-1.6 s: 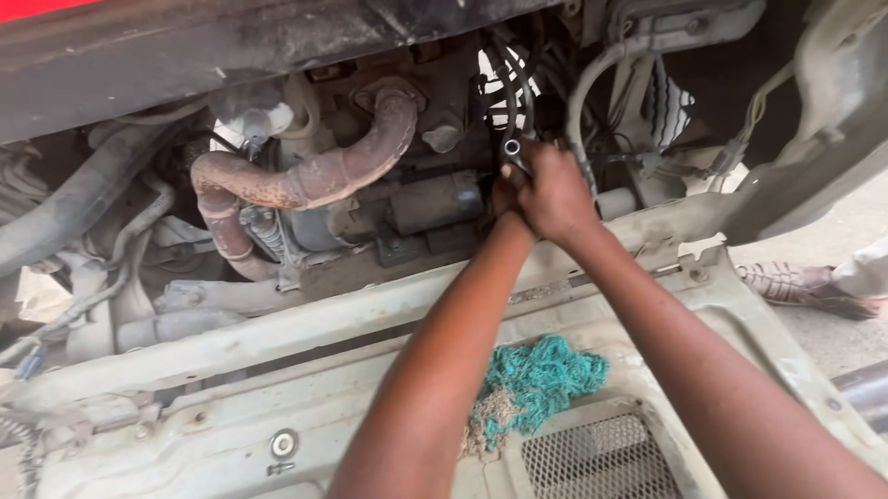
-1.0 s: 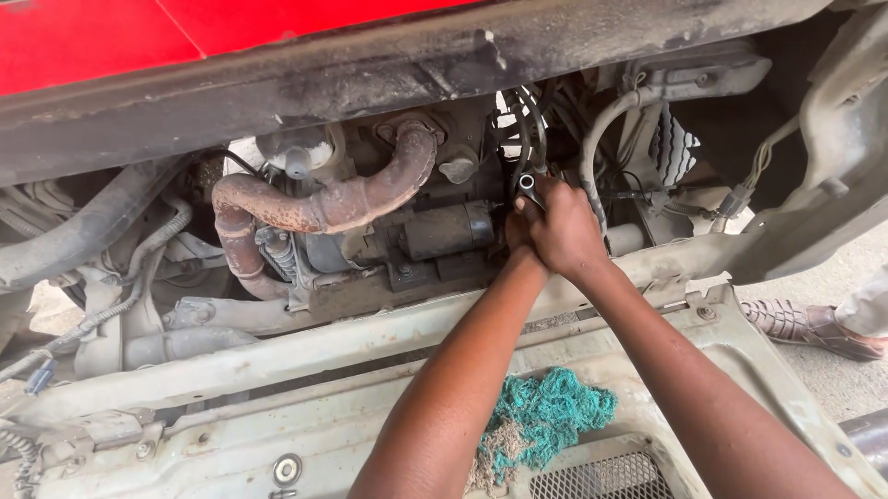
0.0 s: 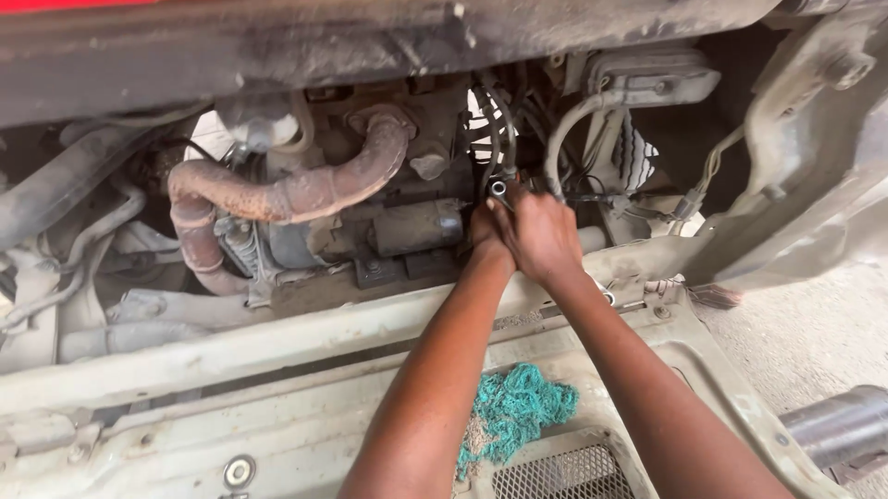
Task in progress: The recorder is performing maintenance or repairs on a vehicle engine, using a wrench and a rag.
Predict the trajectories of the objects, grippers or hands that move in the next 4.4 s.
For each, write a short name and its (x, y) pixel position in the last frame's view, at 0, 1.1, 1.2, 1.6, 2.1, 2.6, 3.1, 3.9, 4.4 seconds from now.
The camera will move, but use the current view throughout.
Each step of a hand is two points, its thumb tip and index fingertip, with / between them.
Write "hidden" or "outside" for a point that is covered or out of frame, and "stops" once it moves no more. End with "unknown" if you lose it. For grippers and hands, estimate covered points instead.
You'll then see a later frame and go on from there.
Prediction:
long silver ring wrench: (547, 238) (519, 232) (528, 229) (542, 230) stops
left hand: (511, 207)/(507, 204) (531, 213)/(518, 208) (501, 204)/(499, 209) (475, 202)/(467, 201) (473, 205)/(474, 200) (469, 230)/(479, 205) (466, 216)/(466, 222) (476, 220)/(476, 218) (475, 225)/(473, 219)
right hand: (489, 201)/(506, 199) (477, 199)/(488, 196) (472, 194)/(487, 187) (487, 190)/(501, 182) (485, 192)/(501, 182) (494, 189)/(512, 183) stops

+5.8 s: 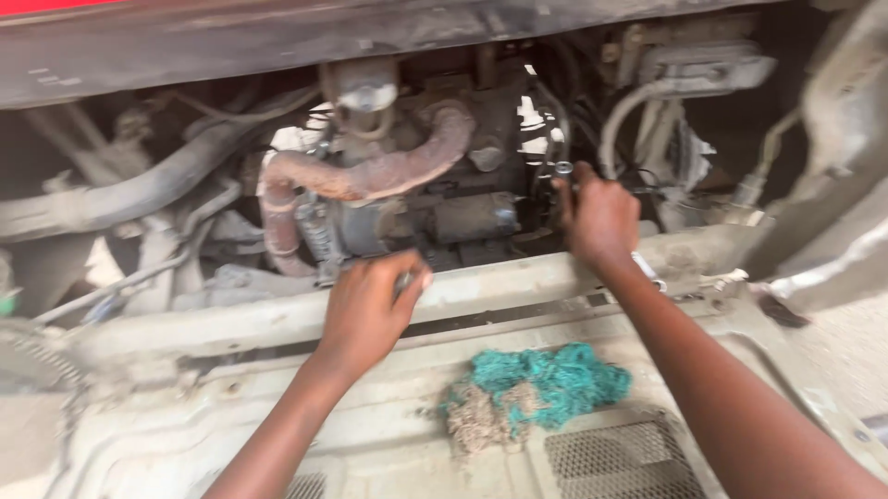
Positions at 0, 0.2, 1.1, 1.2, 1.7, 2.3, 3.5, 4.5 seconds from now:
long silver ring wrench: (609, 227) (610, 227) (605, 226) (604, 229) (600, 222) (605, 222) (663, 199) (602, 233)
small metal spanner: (404, 280) (407, 263) (417, 211) (417, 210) (472, 228) hidden hidden hidden
left hand: (429, 282)/(421, 283) (434, 245)/(426, 242) (451, 230)/(435, 237) (448, 228)/(433, 236) (489, 233)/(485, 231) (544, 196)/(549, 170) (539, 190)/(549, 186) (532, 182)/(539, 181)
right hand: (558, 181)/(575, 180) (557, 181)/(575, 183) (546, 192)/(560, 181) (546, 193)/(558, 180) (550, 185)/(564, 175) (559, 183)/(571, 179) (614, 180)/(623, 177) (624, 260)/(619, 262)

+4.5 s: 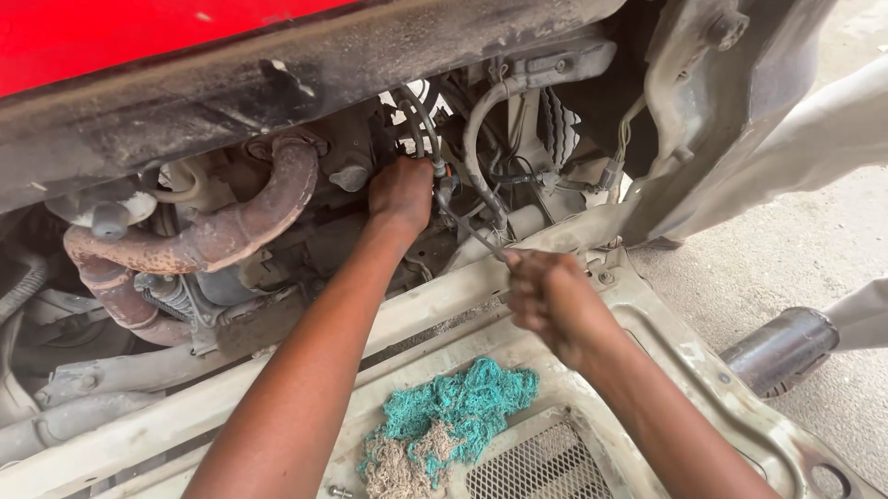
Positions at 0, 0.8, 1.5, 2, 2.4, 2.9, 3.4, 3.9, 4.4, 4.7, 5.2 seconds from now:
long silver ring wrench: (488, 245) (492, 219) (488, 221) (473, 222) (470, 219) (474, 190) (426, 151) (435, 150) (436, 176) (437, 166) (438, 170)
left hand: (414, 187)/(421, 184) (414, 186)/(421, 181) (415, 186)/(422, 184) (418, 194)/(426, 185) (417, 192)/(424, 187) (419, 200)/(424, 206) (419, 204)/(425, 206) (420, 206)/(425, 212) (421, 209)/(429, 208) (422, 209)/(428, 207) (444, 204)/(430, 210)
right hand: (514, 272)/(510, 272) (502, 238)/(510, 227) (500, 241)/(500, 220) (494, 240)/(490, 231) (502, 237)/(494, 230) (483, 167)/(490, 156) (435, 123)/(425, 92) (413, 87)/(409, 77) (392, 97)/(396, 78) (400, 93)/(408, 80) (403, 96)/(406, 81)

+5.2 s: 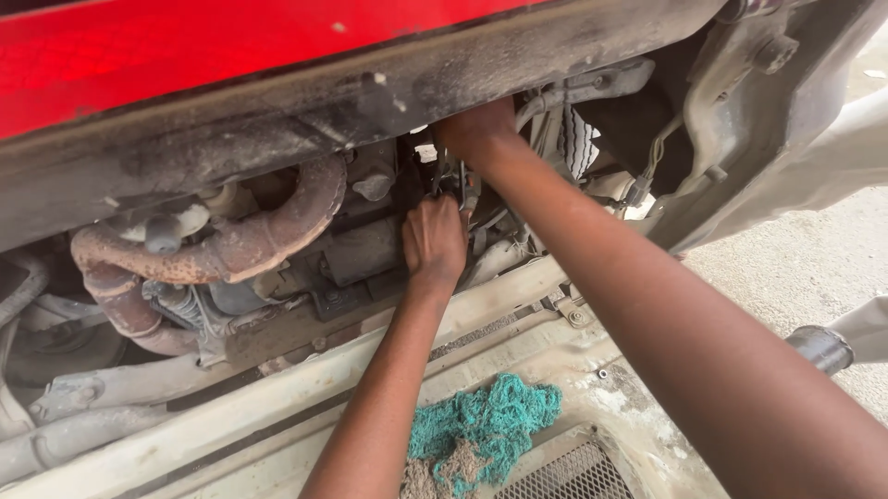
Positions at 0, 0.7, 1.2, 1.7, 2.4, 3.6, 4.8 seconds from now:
long silver ring wrench: (462, 177) (459, 170) (460, 171) hidden hidden hidden (575, 434)
left hand: (468, 212)/(453, 218) (470, 216)/(453, 210) (476, 214)/(460, 209) (466, 219)/(456, 217) (471, 229)/(456, 213) (446, 230)/(445, 231) (465, 229)/(457, 224)
right hand: (431, 102)/(433, 87) (438, 103)/(443, 96) (441, 118)/(436, 105) (426, 129)/(424, 104) (420, 123)/(423, 89) (478, 268)/(472, 242) (604, 492)/(594, 465)

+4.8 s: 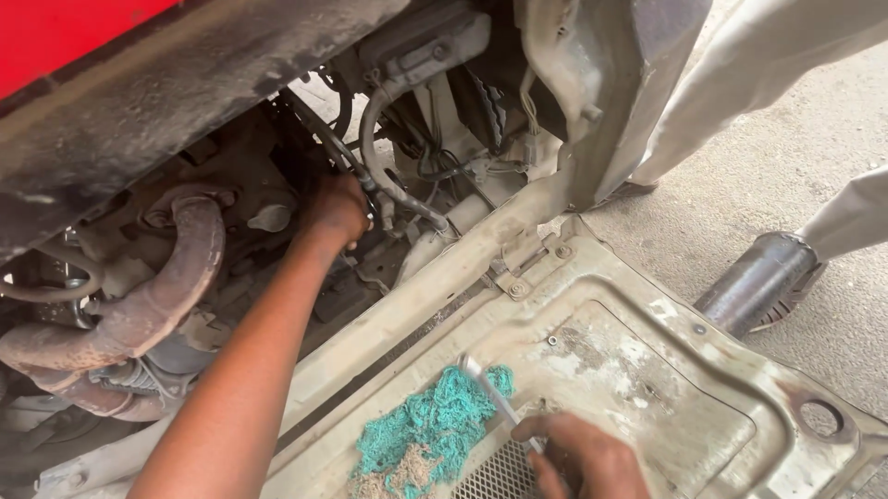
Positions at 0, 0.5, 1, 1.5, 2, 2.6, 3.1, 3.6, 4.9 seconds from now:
long silver ring wrench: (502, 403) (505, 432) (508, 410) (320, 174) (337, 191) (348, 190) (348, 174) (357, 181) (354, 182)
left hand: (368, 221)/(361, 219) (369, 210)/(362, 202) (366, 209)/(360, 197) (347, 213)/(356, 215) (340, 219)/(350, 225) (345, 227)/(349, 223) (347, 224)/(350, 223) (350, 226)/(354, 225) (342, 220)/(352, 224)
right hand: (537, 455)/(524, 429) (523, 469)/(522, 428) (528, 444)/(528, 421) (378, 169)/(389, 181) (317, 153)/(322, 140) (316, 149)/(282, 124) (289, 136)/(281, 117) (315, 115)/(313, 107) (300, 131)/(286, 116)

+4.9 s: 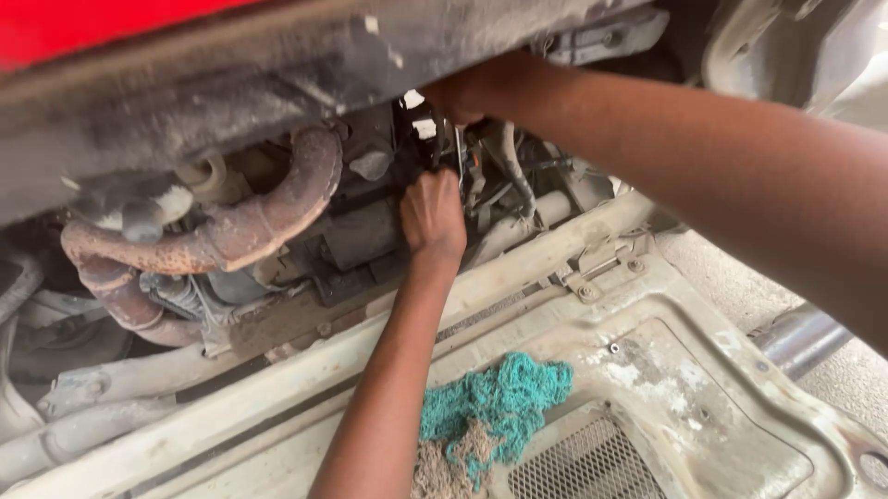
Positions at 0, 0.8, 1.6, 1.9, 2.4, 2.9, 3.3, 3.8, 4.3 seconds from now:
long silver ring wrench: (459, 150) (453, 144) (460, 151) (463, 168) (467, 197) (473, 230) (481, 200) (466, 174) (452, 152)
left hand: (439, 185)/(446, 191) (446, 194)/(447, 190) (445, 177)/(450, 179) (439, 173)/(443, 169) (448, 172)/(431, 167) (428, 179)/(430, 183) (428, 181)/(434, 185) (431, 183)/(437, 189) (423, 185)/(429, 189)
right hand: (427, 86)/(413, 68) (420, 78)/(425, 79) (464, 125)/(454, 106) (478, 141)/(463, 119) (449, 171)/(452, 161) (488, 255)/(486, 217) (503, 230)/(502, 229) (475, 157)/(473, 152) (450, 110)/(431, 78)

